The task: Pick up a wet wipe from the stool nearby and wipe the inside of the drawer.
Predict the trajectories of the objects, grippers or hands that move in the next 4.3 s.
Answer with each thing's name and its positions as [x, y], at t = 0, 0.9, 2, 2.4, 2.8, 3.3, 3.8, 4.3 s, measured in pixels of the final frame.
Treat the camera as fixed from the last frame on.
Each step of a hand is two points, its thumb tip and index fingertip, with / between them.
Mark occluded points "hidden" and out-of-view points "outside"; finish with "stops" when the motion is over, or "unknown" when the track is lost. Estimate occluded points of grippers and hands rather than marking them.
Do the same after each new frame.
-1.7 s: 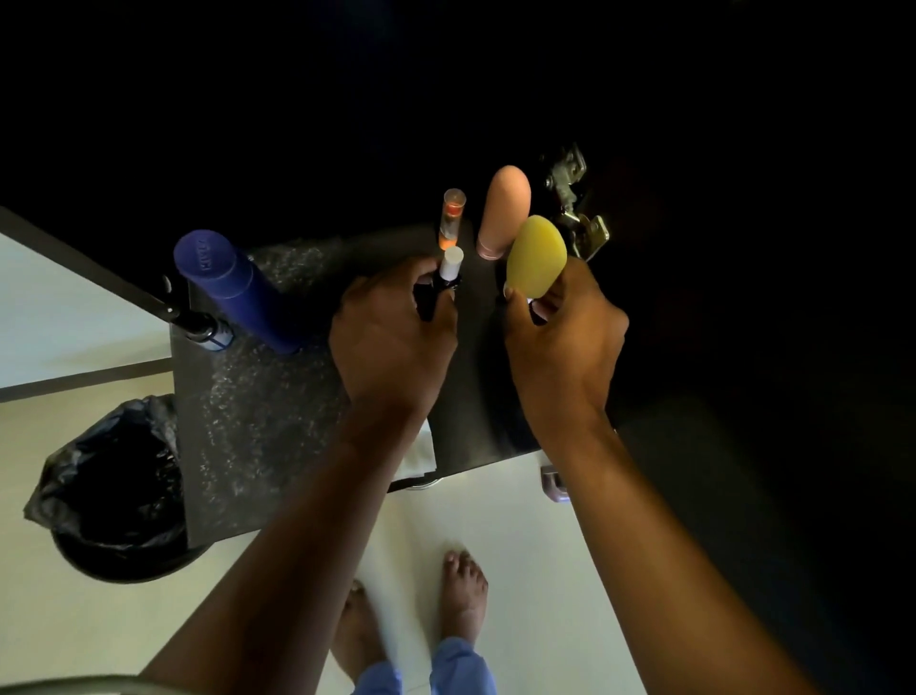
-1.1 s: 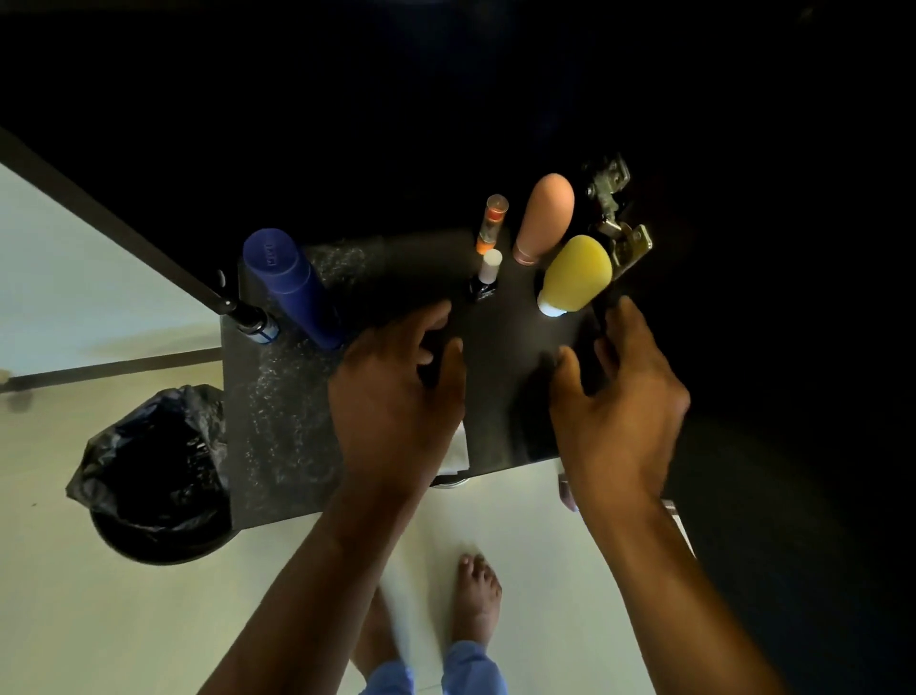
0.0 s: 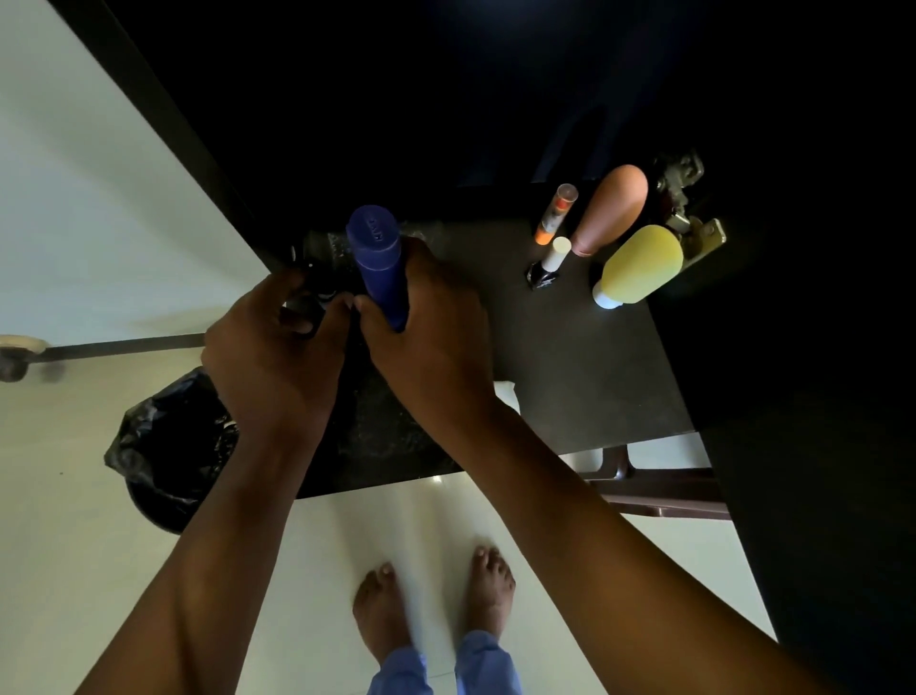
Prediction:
white wet wipe: [507, 396] hidden [503, 413] [531, 419] [677, 409] [510, 418] [446, 285] [324, 219]
blue lotion bottle: [379, 265] [681, 316] stops
nail polish bottle with black cap: [305, 294] [576, 321] stops
left hand: [338, 285]/[314, 275] [591, 331]/[578, 297] [430, 488]/[426, 443] [418, 491]/[414, 444] [419, 494]/[412, 445] [389, 497]/[389, 449] [336, 455]/[320, 413] [320, 431]/[283, 372]
right hand: [358, 297]/[388, 256] [632, 337]/[685, 306] [457, 500]/[474, 441] [497, 490]/[512, 437] [635, 461]/[657, 417] [474, 490]/[485, 434] [420, 358]/[441, 301] [300, 287]/[310, 230]

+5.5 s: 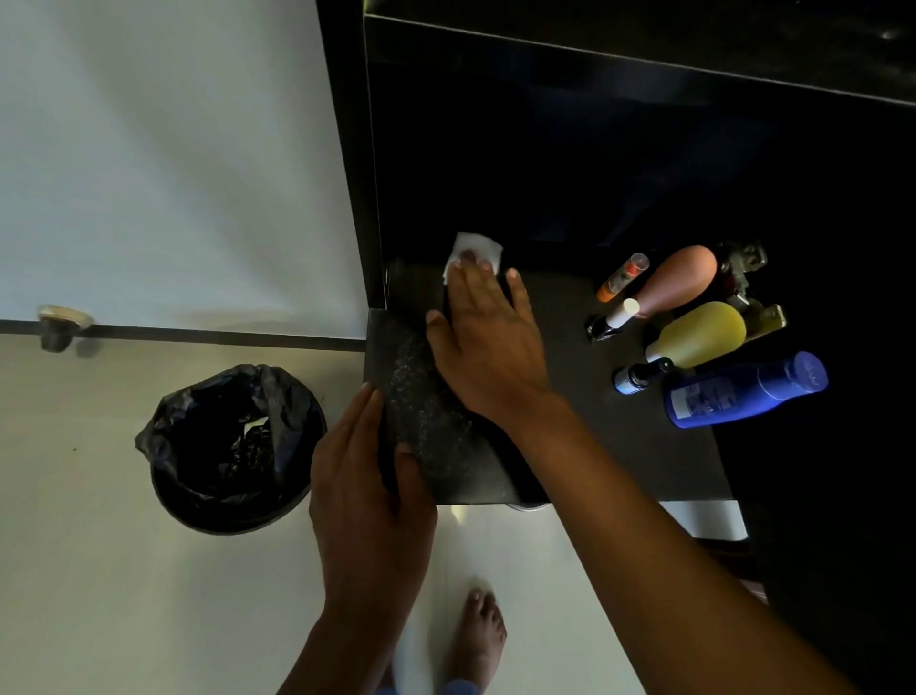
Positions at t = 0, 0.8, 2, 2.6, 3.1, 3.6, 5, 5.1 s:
white wet wipe: [474, 255] [423, 247] [438, 363] [404, 246] [437, 244] [470, 246] [496, 322] [513, 277]
left hand: [399, 449]/[376, 391] [395, 447]/[385, 392] [339, 436]/[344, 392] [341, 436]/[361, 396] [372, 444]/[361, 398] [371, 442]/[362, 395] [339, 446]/[356, 407] [338, 445]/[355, 406]
right hand: [436, 314]/[460, 267] [403, 311]/[411, 261] [429, 435]/[431, 378] [396, 290]/[399, 250] [432, 287]/[422, 243] [444, 304]/[454, 248] [470, 388]/[484, 337] [480, 334]/[500, 288]

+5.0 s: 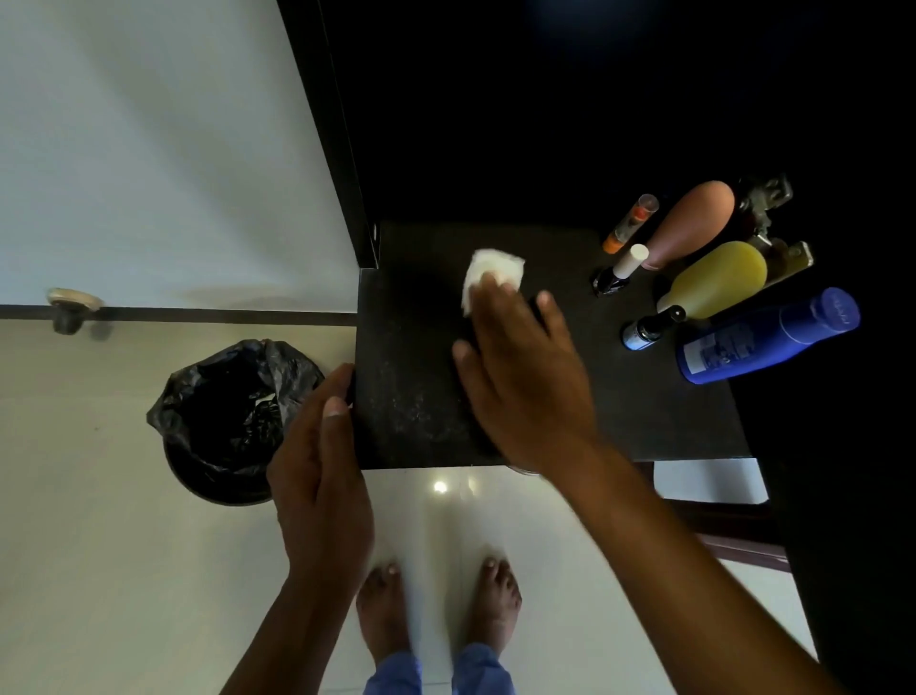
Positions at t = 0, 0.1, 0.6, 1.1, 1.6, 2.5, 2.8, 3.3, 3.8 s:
white wet wipe: [492, 275] [510, 227] [375, 311] [374, 395] [465, 303] [393, 394] [504, 359] [508, 274] [466, 393]
left hand: [329, 405]/[347, 367] [327, 404]/[346, 366] [287, 405]/[326, 365] [290, 417]/[329, 369] [341, 417]/[357, 372] [381, 311]/[445, 279] [377, 324]/[442, 284] [376, 333]/[440, 283] [381, 311]/[437, 283]
right hand: [466, 344]/[482, 293] [475, 288]/[498, 241] [373, 389]/[370, 324] [369, 500]/[372, 415] [437, 382]/[455, 320] [388, 491]/[388, 417] [493, 435]/[494, 375] [483, 346]/[499, 290] [423, 479]/[452, 411]

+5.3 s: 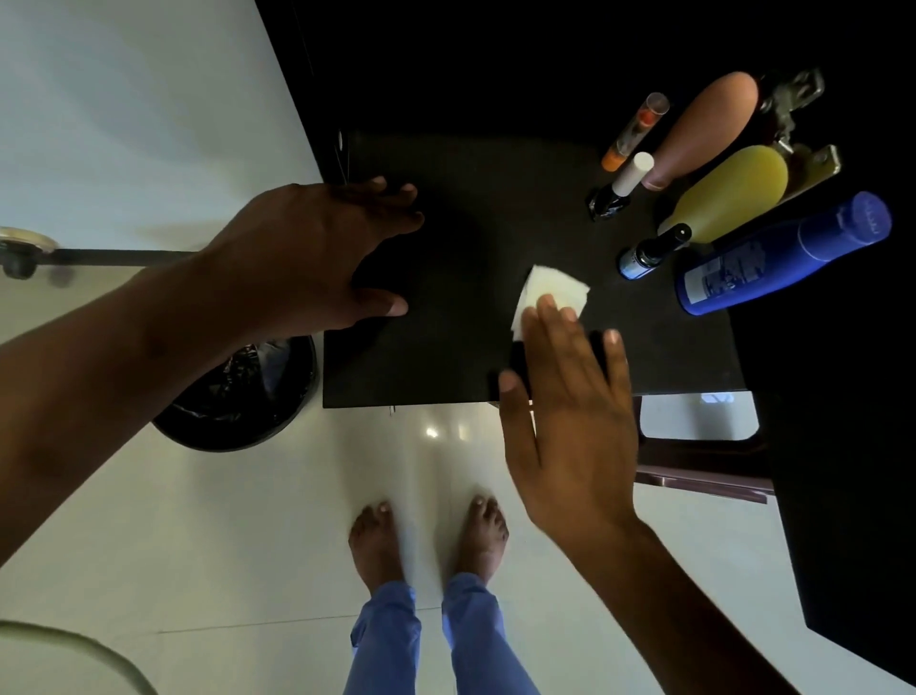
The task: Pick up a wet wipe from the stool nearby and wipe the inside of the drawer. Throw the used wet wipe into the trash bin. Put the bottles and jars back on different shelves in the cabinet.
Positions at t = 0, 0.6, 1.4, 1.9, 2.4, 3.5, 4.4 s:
white wet wipe: [550, 297] [514, 308] [419, 323] [162, 309] [95, 365] hidden hidden
left hand: [408, 299]/[427, 194] [406, 300]/[428, 194] [379, 341]/[375, 252] [66, 442]/[46, 358] outside [513, 341]/[529, 300] [624, 207]/[608, 199]
right hand: [514, 370]/[535, 316] [509, 377]/[503, 322] [430, 362]/[416, 338] [193, 332]/[184, 323] [135, 362]/[109, 356] [621, 358]/[608, 329] [635, 270]/[644, 255]

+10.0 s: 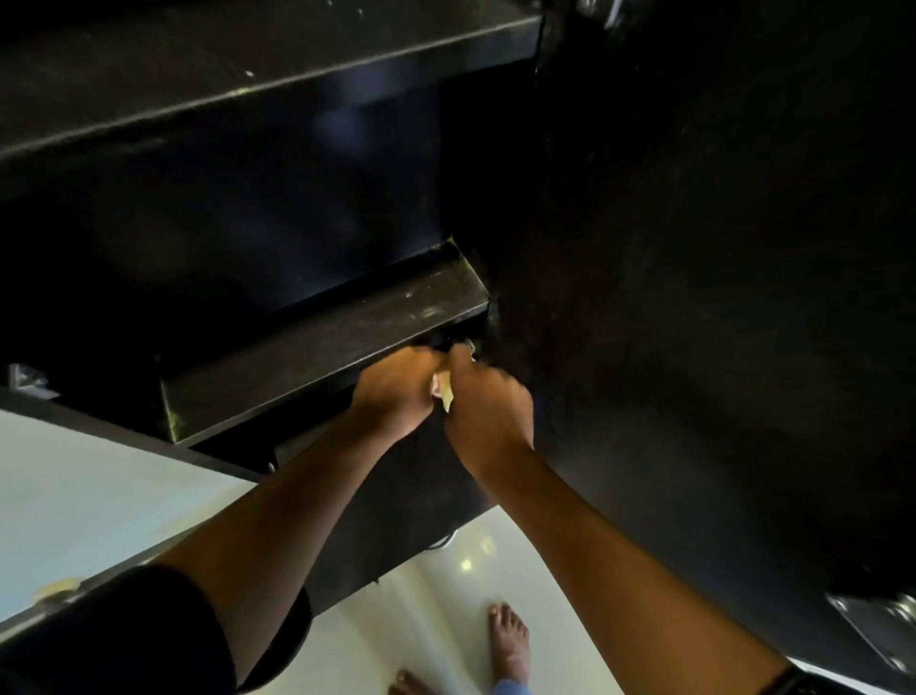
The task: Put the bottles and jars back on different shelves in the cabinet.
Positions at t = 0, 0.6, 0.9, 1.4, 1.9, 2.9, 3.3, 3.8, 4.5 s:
blue lotion bottle: [490, 432] [490, 432] [490, 432] [490, 432] [490, 432] [490, 432] [490, 432] [489, 433] [419, 396]
yellow squeeze bottle: [445, 387] [415, 319] [389, 206] outside [343, 11] outside outside hidden hidden
pink squeeze bottle: [435, 384] [386, 369] [244, 244] outside outside outside outside hidden hidden
slim orange tube: [409, 393] [409, 393] [409, 393] [409, 393] [409, 393] [409, 393] [409, 393] [414, 385] [365, 401]
left hand: [439, 374]/[442, 375] [353, 388]/[379, 341] [4, 201]/[149, 69] outside outside [379, 368]/[389, 341] [411, 419]/[404, 391] [426, 399]/[412, 380] [373, 400]/[368, 395]
right hand: [459, 392]/[456, 362] [398, 337]/[398, 312] [310, 164]/[239, 52] outside outside [473, 313]/[459, 262] [487, 438]/[502, 393] [479, 450]/[493, 417] [406, 416]/[411, 396]

